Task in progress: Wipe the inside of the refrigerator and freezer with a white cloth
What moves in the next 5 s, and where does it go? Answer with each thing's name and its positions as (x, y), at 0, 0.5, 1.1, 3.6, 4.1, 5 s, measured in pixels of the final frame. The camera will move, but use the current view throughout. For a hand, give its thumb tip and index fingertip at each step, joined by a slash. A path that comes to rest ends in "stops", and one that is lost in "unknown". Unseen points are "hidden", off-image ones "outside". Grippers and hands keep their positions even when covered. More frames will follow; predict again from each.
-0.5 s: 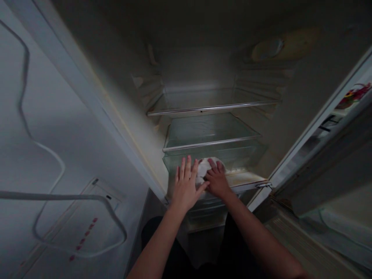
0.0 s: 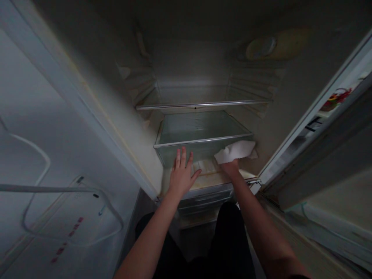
white cloth: (184, 169) (170, 171) (241, 169) outside outside outside
left hand: (199, 170)/(191, 154) (177, 195)/(175, 188) (159, 184)/(132, 182) outside outside (338, 246)/(322, 218)

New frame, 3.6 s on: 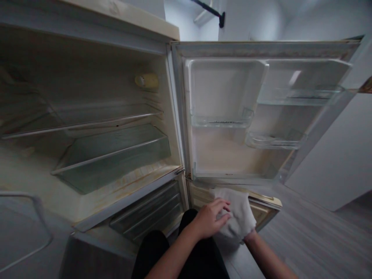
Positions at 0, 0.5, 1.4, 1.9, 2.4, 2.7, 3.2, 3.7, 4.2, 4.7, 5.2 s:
white cloth: (235, 215) (221, 183) (197, 127) (195, 127) (196, 127) (195, 127) (202, 122) (196, 117) (229, 85) (195, 83) (204, 102)
refrigerator door with clear racks: (256, 116) (256, 116) (260, 121) (261, 122) (259, 121) (260, 121) (261, 122) (257, 121) stops
left hand: (229, 222)/(232, 219) (211, 180)/(212, 176) (215, 188)/(210, 177) (214, 188)/(210, 177) (214, 187)/(209, 177) (214, 188)/(209, 177) stops

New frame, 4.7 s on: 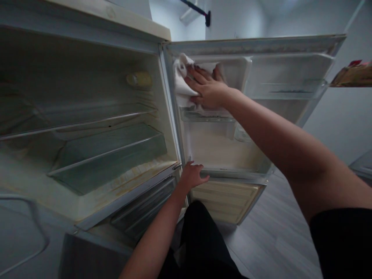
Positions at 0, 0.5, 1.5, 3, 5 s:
white cloth: (187, 80) (196, 97) (193, 146) hidden (287, 86)
refrigerator door with clear racks: (242, 111) (243, 113) (245, 114) (236, 117) (233, 114)
right hand: (192, 105)/(183, 82) (203, 106)/(201, 99) (197, 145)/(190, 145) unknown

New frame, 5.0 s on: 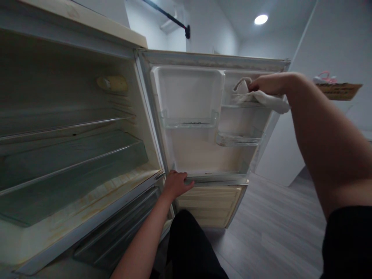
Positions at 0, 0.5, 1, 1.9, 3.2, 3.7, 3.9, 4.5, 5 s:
white cloth: (256, 96) (235, 97) (242, 101) (263, 99) (228, 127) (249, 129) (256, 129) (229, 127) (248, 126)
left hand: (194, 182)/(185, 183) (191, 184)/(183, 184) (193, 182)/(185, 183) (195, 180)/(187, 181) (186, 188)/(179, 187) (186, 188)/(179, 187) (186, 188)/(179, 187) (189, 186)/(181, 185) (190, 186)/(181, 186)
right hand: (248, 97)/(245, 100) (220, 90)/(219, 96) (226, 120)/(226, 104) (256, 106)/(253, 95) (223, 120)/(222, 125) (253, 117)/(255, 117) (265, 114)/(264, 115) (231, 104)/(221, 113) (256, 114)/(250, 117)

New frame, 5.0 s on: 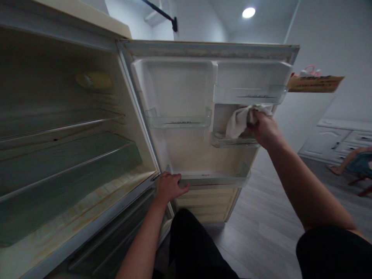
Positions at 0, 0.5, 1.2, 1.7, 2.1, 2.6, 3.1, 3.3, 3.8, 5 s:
white cloth: (243, 121) (224, 127) (230, 130) (226, 135) (223, 139) (221, 138) (221, 139) (222, 139) (222, 140) (220, 127)
clear green crisper drawer: (63, 184) (63, 184) (63, 184) (63, 184) (63, 184) (53, 180) (51, 186) (56, 190) (58, 196) (55, 183)
left hand: (187, 185)/(179, 185) (187, 185)/(179, 185) (183, 188)/(176, 187) (185, 186)/(178, 185) (151, 177)/(148, 175) (61, 191)/(77, 186) (59, 198)/(76, 193) (61, 205)/(77, 198) (67, 209)/(81, 205) (109, 172)/(110, 172)
right hand: (251, 108)/(245, 111) (221, 133)/(220, 134) (228, 140)/(225, 138) (226, 140)/(225, 137) (223, 145)/(222, 139) (223, 146)/(222, 139) (223, 147)/(221, 139) (223, 147)/(222, 140) (223, 146)/(222, 140) (223, 129)/(226, 126)

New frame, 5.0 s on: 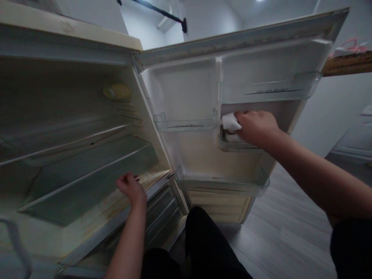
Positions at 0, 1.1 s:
left hand: (131, 170)/(132, 170) (211, 178)/(204, 176)
right hand: (234, 127)/(237, 123) (225, 129)/(226, 128)

